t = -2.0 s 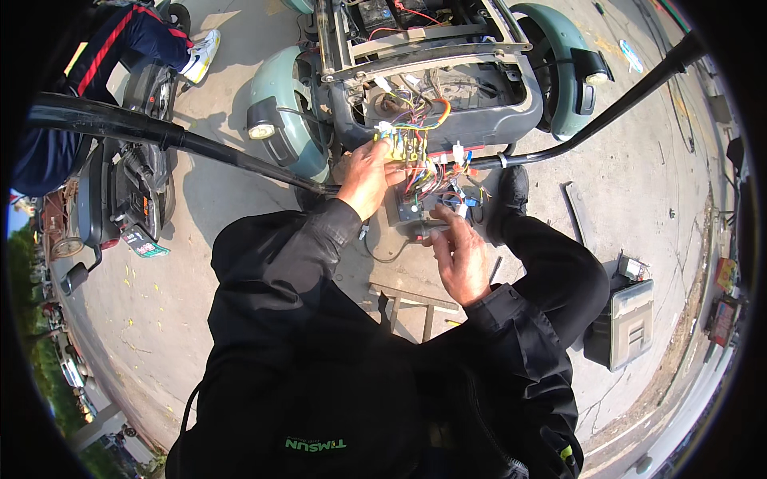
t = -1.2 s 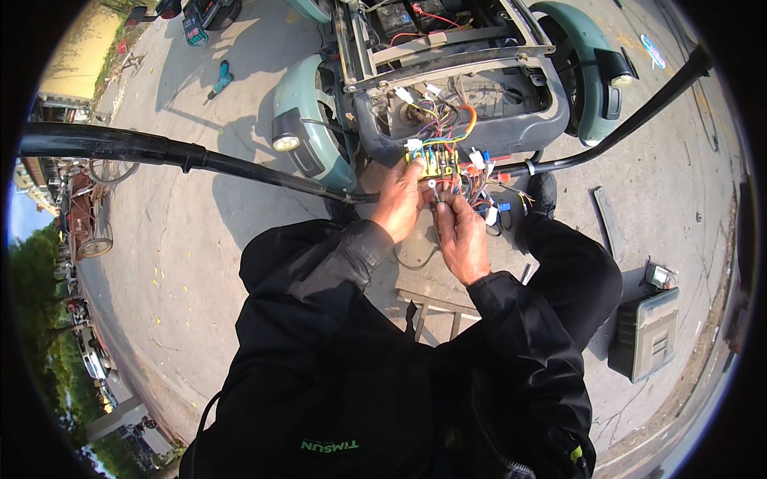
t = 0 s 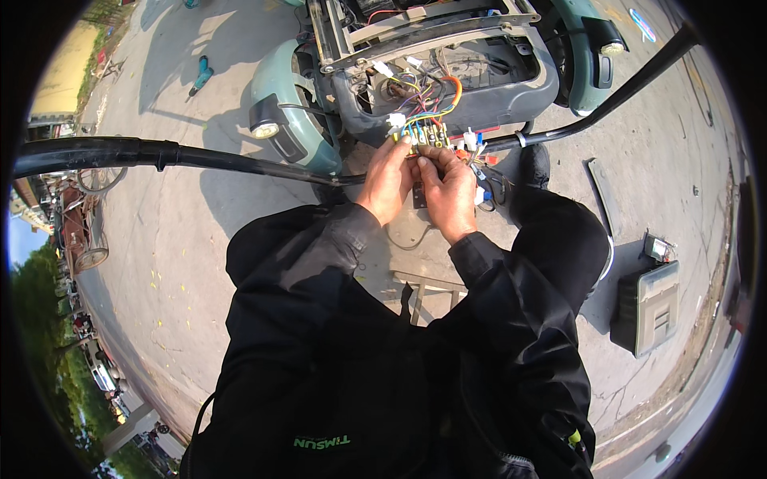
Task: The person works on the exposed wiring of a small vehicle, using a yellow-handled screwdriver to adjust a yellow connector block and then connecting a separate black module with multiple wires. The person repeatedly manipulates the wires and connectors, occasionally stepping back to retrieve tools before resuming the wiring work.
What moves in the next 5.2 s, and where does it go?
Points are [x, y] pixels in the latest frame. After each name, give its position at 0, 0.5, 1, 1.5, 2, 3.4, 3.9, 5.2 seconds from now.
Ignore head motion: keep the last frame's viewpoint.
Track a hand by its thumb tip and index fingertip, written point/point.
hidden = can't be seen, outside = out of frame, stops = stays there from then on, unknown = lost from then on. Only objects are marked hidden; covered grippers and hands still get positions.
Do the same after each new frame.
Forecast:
black controller module with wire bundle: [465, 168] [464, 168] [447, 181] [452, 184] [457, 182] [452, 189] [446, 187] [440, 197]
right hand: [422, 162]/[419, 152] [421, 161]/[428, 159] [444, 168]/[446, 158] [470, 176]/[476, 183] [442, 230]/[443, 222] [466, 167]/[468, 173] [454, 165]/[448, 167] [453, 170]/[445, 171]

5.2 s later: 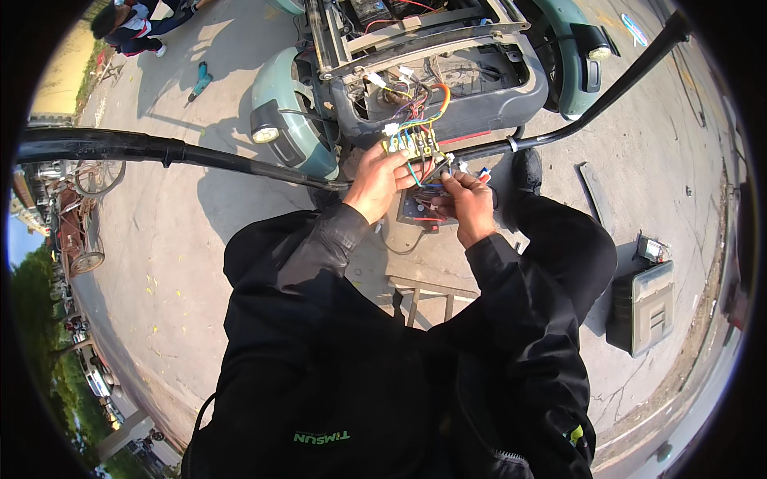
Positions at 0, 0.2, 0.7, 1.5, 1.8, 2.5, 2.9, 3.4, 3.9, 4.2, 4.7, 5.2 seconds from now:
yellow connector block: [411, 144] [411, 143] [413, 143] [414, 142] [415, 144] [415, 146] [416, 147] [422, 148] [415, 148] [406, 148] [396, 152] [405, 159]
black controller module with wire bundle: [434, 199] [438, 196] [444, 197] [452, 190] [456, 185] [453, 177] [466, 170] [442, 187] stops
left hand: [408, 150]/[417, 140] [408, 149]/[417, 138] [412, 149]/[421, 139] [414, 148]/[422, 137] [413, 151]/[419, 141] [415, 155]/[416, 142] [418, 160]/[422, 149] [423, 157]/[427, 147] [419, 154]/[427, 144] [411, 154]/[417, 143] [399, 159]/[401, 152] [405, 162]/[407, 151]
right hand: [446, 174]/[439, 175] [445, 189]/[438, 194] [463, 184]/[452, 185] [458, 190]/[466, 169] [436, 190]/[435, 182] [429, 162]/[426, 157] [428, 178]/[427, 163] [424, 186]/[425, 162] [413, 206]/[415, 175] [405, 288]/[402, 277] [446, 217]/[446, 215] [445, 217]/[449, 216]

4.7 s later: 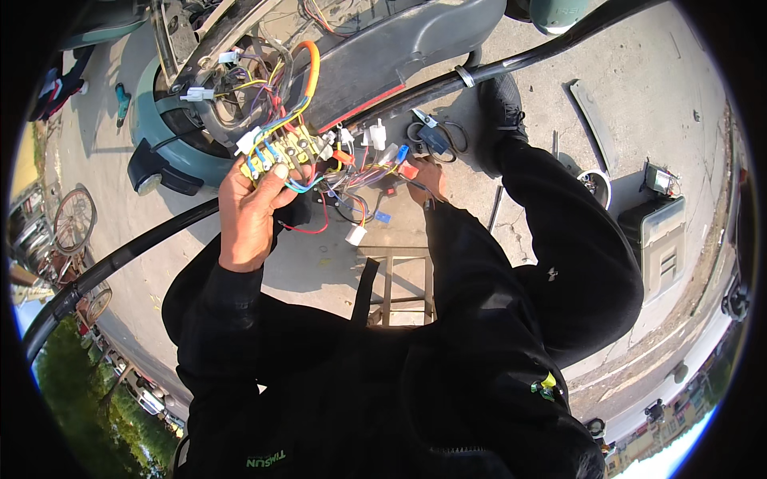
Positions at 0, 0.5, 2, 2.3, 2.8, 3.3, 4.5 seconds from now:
yellow connector block: [280, 152] [292, 159] [306, 132] [300, 140] [309, 137] [309, 139] [316, 127]
left hand: [283, 164]/[290, 146] [289, 168]/[297, 143] [320, 145]/[323, 127] [319, 156]/[320, 137] [323, 158]/[323, 133] [321, 162]/[318, 129] [327, 148]/[328, 128]
right hand: [405, 170]/[406, 165] [405, 167]/[411, 165] [312, 142]/[305, 128] [313, 146]/[307, 132] [316, 147]/[304, 132] [317, 148]/[317, 138] [319, 141]/[315, 127]

